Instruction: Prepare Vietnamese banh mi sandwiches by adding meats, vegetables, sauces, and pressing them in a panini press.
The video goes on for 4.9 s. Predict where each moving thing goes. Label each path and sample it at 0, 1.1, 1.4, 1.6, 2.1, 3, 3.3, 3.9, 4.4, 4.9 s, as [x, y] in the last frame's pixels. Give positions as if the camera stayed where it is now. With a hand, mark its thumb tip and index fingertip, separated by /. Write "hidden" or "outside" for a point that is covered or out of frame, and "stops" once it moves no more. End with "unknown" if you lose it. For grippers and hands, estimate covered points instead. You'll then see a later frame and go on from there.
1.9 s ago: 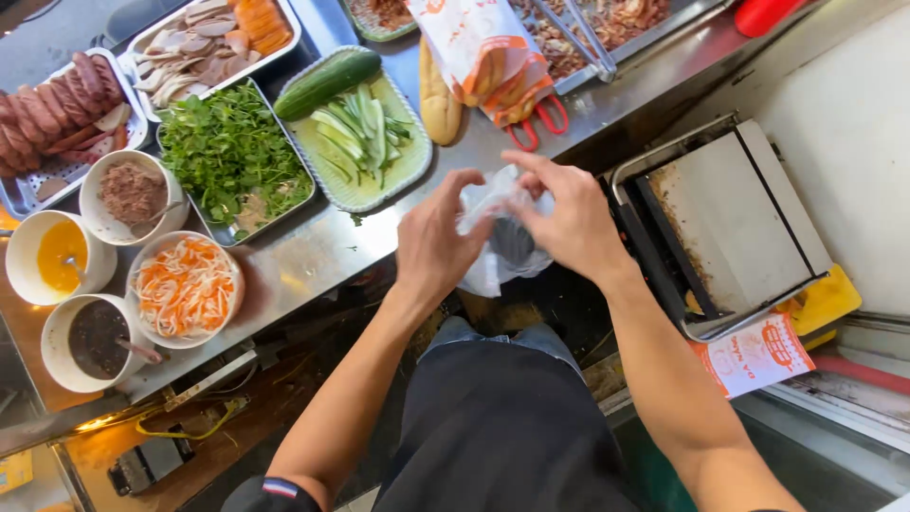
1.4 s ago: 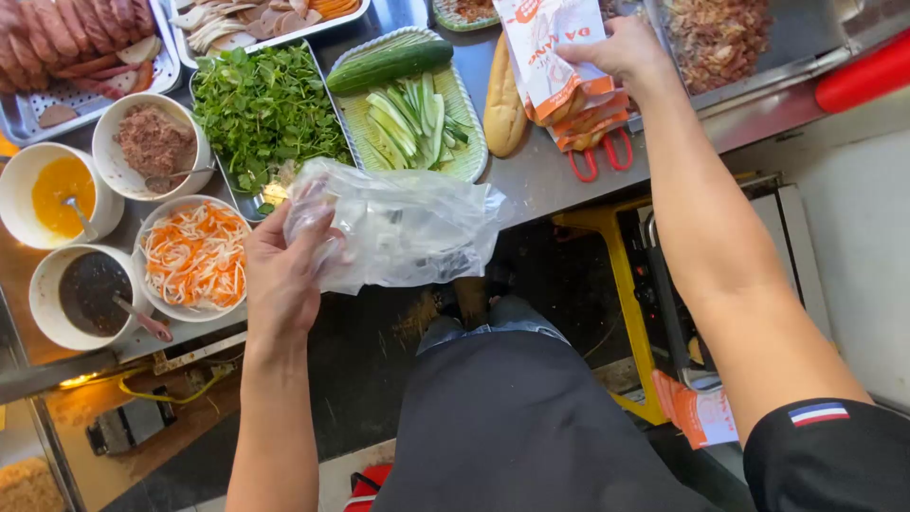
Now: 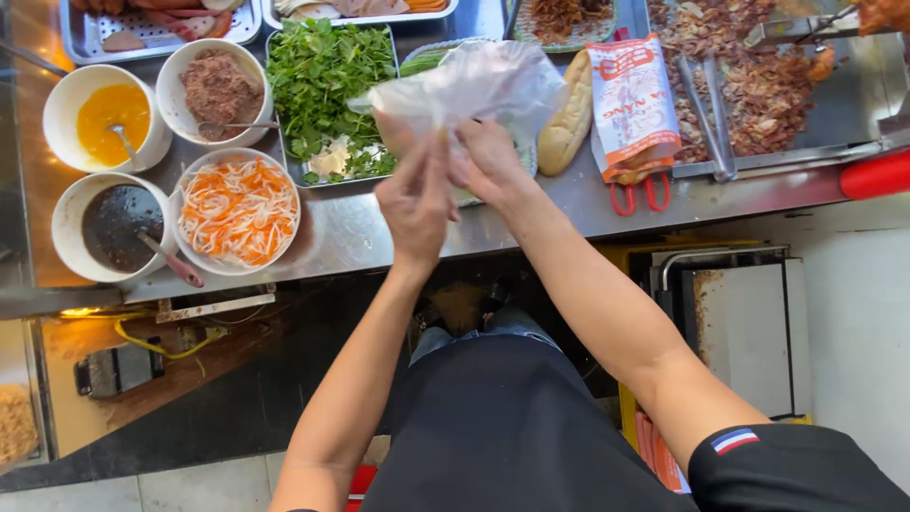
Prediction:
translucent plastic bag: [462, 92] [436, 111] [437, 101] [448, 103] [481, 99] [494, 94] [445, 76] [387, 57] stops
paper-wrapped sandwich: [462, 100] [482, 112] [470, 120] [455, 119] [467, 98] [472, 115] [469, 107] [455, 105] [444, 104] [444, 104]
pair of paper-wrapped sandwiches: [633, 102] [608, 113] [620, 122] [589, 165] [471, 214] [484, 55] [471, 33] [440, 29] [417, 26] [417, 26]
empty orange-and-white paper sleeve: [708, 461] [708, 461] [708, 461] [708, 461] [708, 461] [708, 461] [708, 461] [682, 446] [738, 472] [647, 319]
left hand: [446, 154]/[447, 126] [455, 98]/[433, 67] [430, 102]/[417, 70] [411, 74]/[400, 84] [404, 56]/[375, 51] [416, 47]/outside [454, 85]/outside [802, 448]/[807, 442] [798, 495]/[818, 490] [712, 309]/[707, 304]
right hand: [464, 108]/[450, 106] [604, 137]/[655, 104] [618, 143]/[618, 127] [611, 177]/[590, 163] [467, 206]/[456, 197] [464, 72]/[458, 63] [676, 234]/[674, 220] [689, 481]/[687, 495] outside/[815, 503] [752, 299]/[756, 290]

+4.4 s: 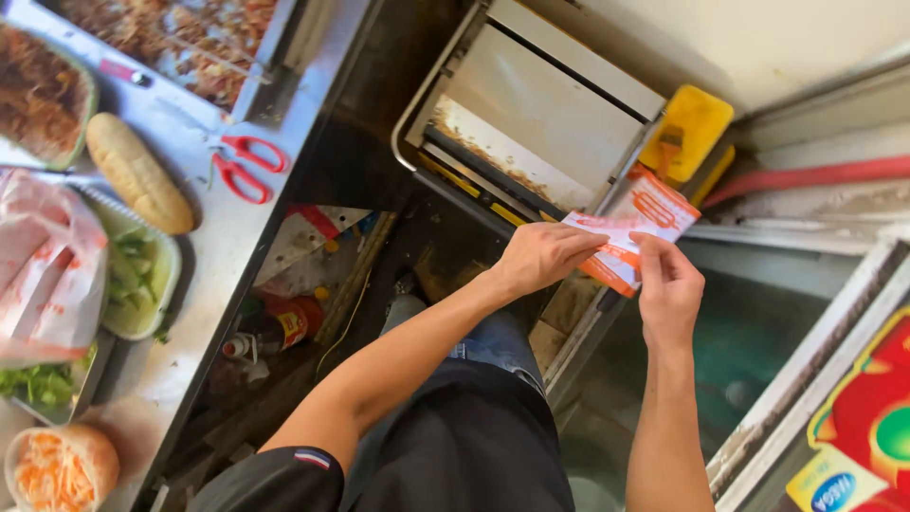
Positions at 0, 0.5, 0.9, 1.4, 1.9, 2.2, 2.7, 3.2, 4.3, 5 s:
empty orange-and-white paper sleeve: [619, 245] [197, 259] [208, 223] [392, 209] [455, 104] [468, 88] [461, 97] [407, 207] [123, 84] [186, 101]
metal tongs: [220, 54] [220, 54] [201, 26] [474, 215] [551, 254] [561, 230] [506, 198] [541, 305] [237, 85] [197, 20]
steel panini press lid: [540, 114] [540, 114] [540, 114] [534, 122] [563, 93] [555, 83] [556, 97] [527, 124] [468, 106] [468, 106]
flat toasted baguette: hidden hidden hidden hidden [573, 192] [582, 175] [517, 137] hidden hidden hidden
left hand: [589, 257]/[600, 234] [274, 238]/[294, 225] [258, 232]/[256, 233] [428, 202]/[414, 190] [438, 93]/[440, 80] [448, 70]/[448, 52] [445, 83]/[450, 67] [413, 197]/[406, 191] [143, 121]/[120, 113] [103, 209]/[59, 203]
right hand: [632, 249]/[634, 235] [280, 198]/[279, 185] [202, 52]/[219, 21] [462, 259]/[470, 246] [539, 284]/[538, 278] [547, 256]/[556, 254] [497, 223]/[513, 217] [524, 325]/[535, 321] [240, 126]/[252, 100] [107, 177]/[82, 117]

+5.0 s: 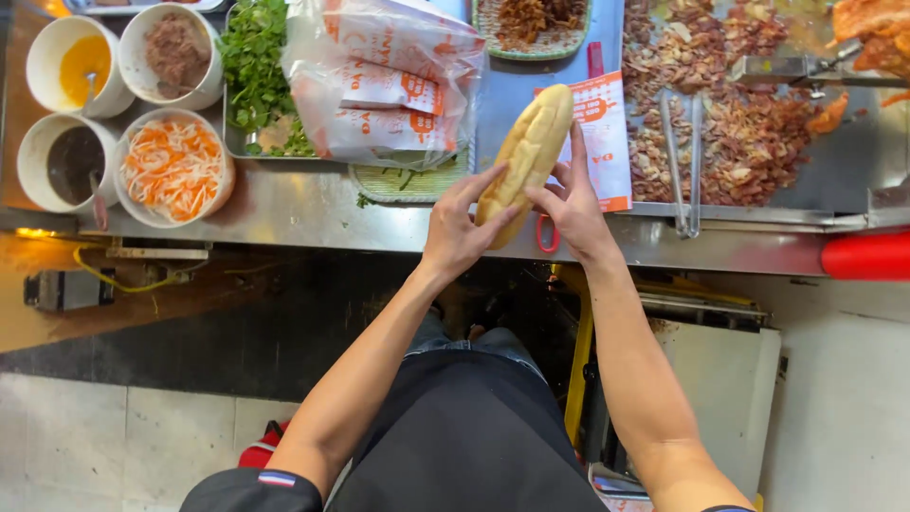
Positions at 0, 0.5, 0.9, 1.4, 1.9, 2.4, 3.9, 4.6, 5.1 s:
split baguette: [523, 164] [372, 219] [225, 252] [117, 198] [74, 173] [83, 160] [23, 114] [67, 121] [353, 191]
metal pâté spoon: hidden hidden [171, 92] [171, 92] [116, 82] [116, 82] [24, 165] hidden hidden
left hand: [512, 207]/[495, 159] [301, 273]/[277, 227] [108, 325]/[98, 292] [60, 277]/outside [31, 220]/outside [37, 211]/outside outside outside [280, 279]/[250, 167]
right hand: [534, 186]/[570, 129] [362, 246]/[372, 145] [173, 277]/[168, 185] [83, 207]/[85, 125] [107, 90]/[98, 77] [107, 85]/[108, 76] [39, 199]/outside [121, 115]/[117, 79] [660, 273]/[671, 259]

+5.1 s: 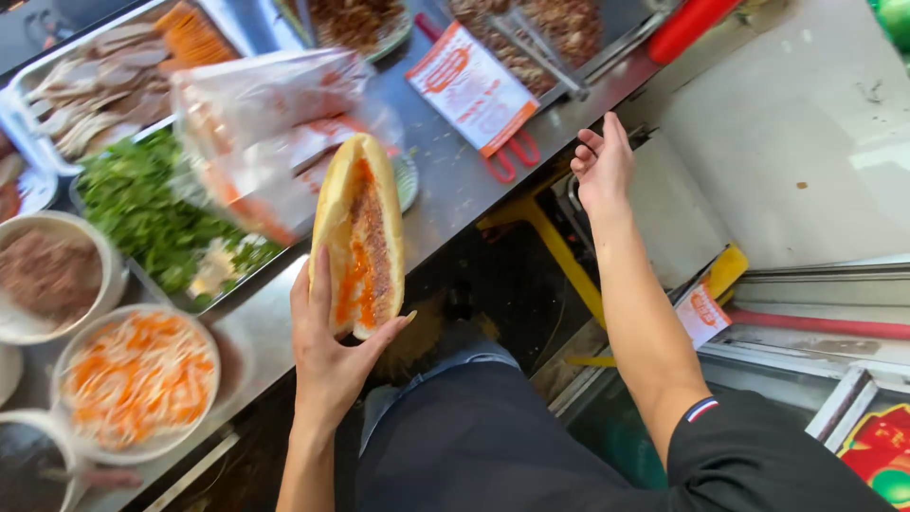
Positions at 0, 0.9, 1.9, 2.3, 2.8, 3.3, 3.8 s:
metal tongs: [540, 54] [529, 39] [218, 304] [215, 293] [158, 351] [111, 329] [363, 248]
split baguette: [358, 236] [275, 271] [54, 398] [57, 363] [71, 331] [96, 331] [148, 313]
bunch of cilantro sprigs: hidden hidden hidden [141, 284] [44, 339] [123, 337] [153, 318]
left hand: [403, 321]/[316, 241] [371, 302]/[251, 308] [182, 401]/[16, 433] [183, 360]/[10, 398] [203, 323]/[21, 370] [234, 339]/[52, 379] [241, 336]/[106, 343]
right hand: [606, 117]/[598, 109] [540, 71]/[563, 52] [262, 296]/[243, 270] [264, 292]/[249, 262] [240, 338]/[219, 297] [209, 328]/[181, 293] [409, 250]/[404, 209]

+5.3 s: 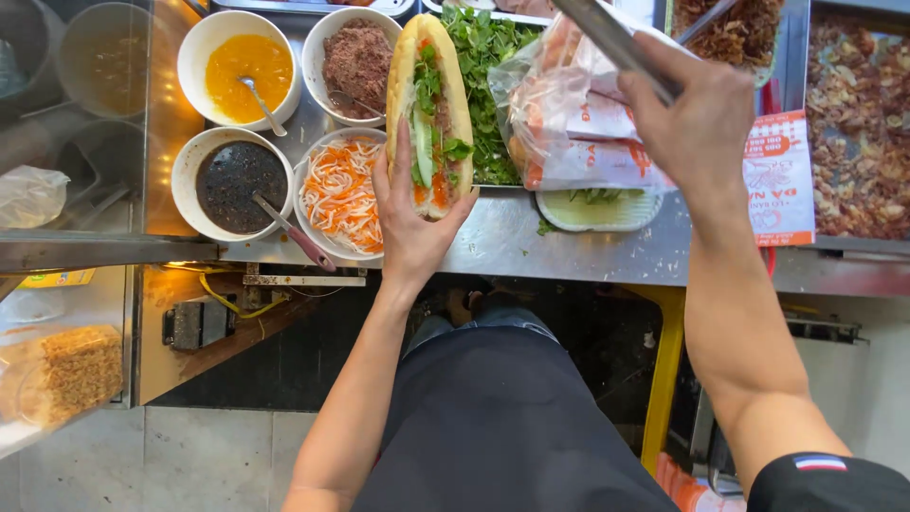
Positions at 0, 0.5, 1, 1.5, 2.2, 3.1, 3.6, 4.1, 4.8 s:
metal tongs: [614, 43] outside outside outside outside outside [338, 93] outside outside
split baguette: [429, 117] [327, 98] [275, 58] [254, 65] [255, 55] [217, 69] [205, 51] [176, 69] [186, 69]
bunch of cilantro sprigs: [434, 114] [326, 90] [276, 53] [261, 73] [265, 62] [239, 92] [230, 62] [206, 83] [217, 86]
cucumber strip: [421, 148] [327, 132] [274, 88] [259, 96] [259, 84] [226, 109] [228, 100] [197, 121] [204, 125]
pale pork roll slice: hidden hidden outside [242, 26] [244, 18] [202, 30] [182, 11] [150, 30] [163, 34]
brownish pork roll slice: hidden hidden hidden hidden hidden [218, 73] [204, 52] [173, 70] [177, 74]
pale pork roll slice: hidden hidden hidden hidden hidden outside [225, 82] [200, 103] [208, 106]
pink sausage strip: hidden hidden hidden hidden hidden outside outside outside [134, 38]
left hand: [472, 197]/[394, 119] [390, 172]/[289, 105] [347, 128]/[228, 56] [333, 136]/[200, 67] [336, 119]/[208, 54] [303, 139]/[164, 73] [299, 116]/[156, 59] [276, 131]/[121, 78] [283, 136]/[133, 87]
right hand: [623, 85]/[637, 40] outside outside outside outside outside [375, 90]/[371, 66] outside outside

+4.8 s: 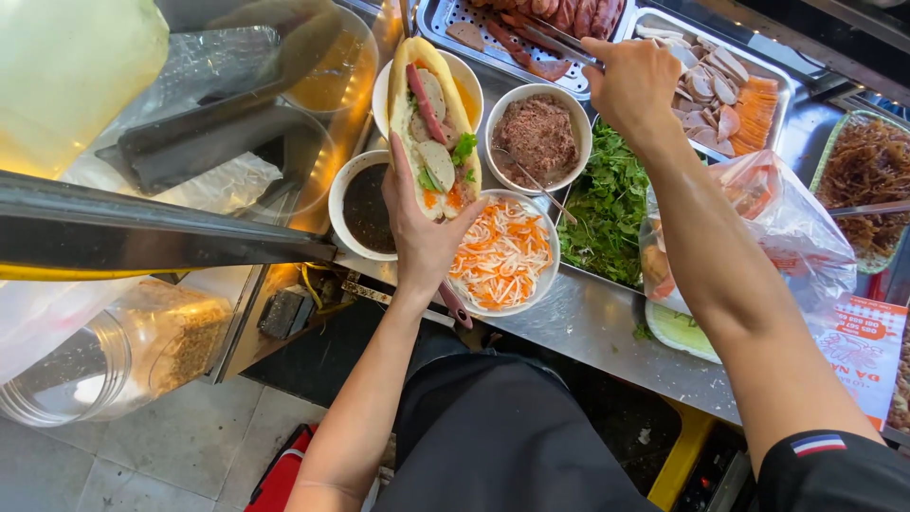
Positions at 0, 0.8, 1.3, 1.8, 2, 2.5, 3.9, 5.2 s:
metal tongs: [557, 40] [662, 205] outside outside outside outside outside outside
split baguette: [434, 128] [533, 144] [712, 254] outside outside outside outside outside
bunch of cilantro sprigs: [452, 149] [549, 165] [711, 281] outside outside outside outside outside
pale pork roll slice: [431, 94] [548, 107] [753, 226] outside outside hidden outside hidden
brownish pork roll slice: [424, 129] [523, 137] [711, 241] hidden hidden hidden hidden hidden
pale pork roll slice: [437, 164] [526, 173] [687, 277] outside outside outside outside hidden
pink sausage strip: [425, 104] [551, 114] [781, 246] outside outside outside outside outside
red-edged pork strip: [505, 40] [506, 177] [668, 274] [905, 422] outside outside outside outside
left hand: [480, 204]/[388, 133] [541, 228]/[488, 124] [676, 333]/[686, 220] [896, 470]/outside outside outside [903, 441]/outside outside
right hand: [590, 72]/[586, 42] [671, 270]/[691, 224] outside outside outside outside outside outside

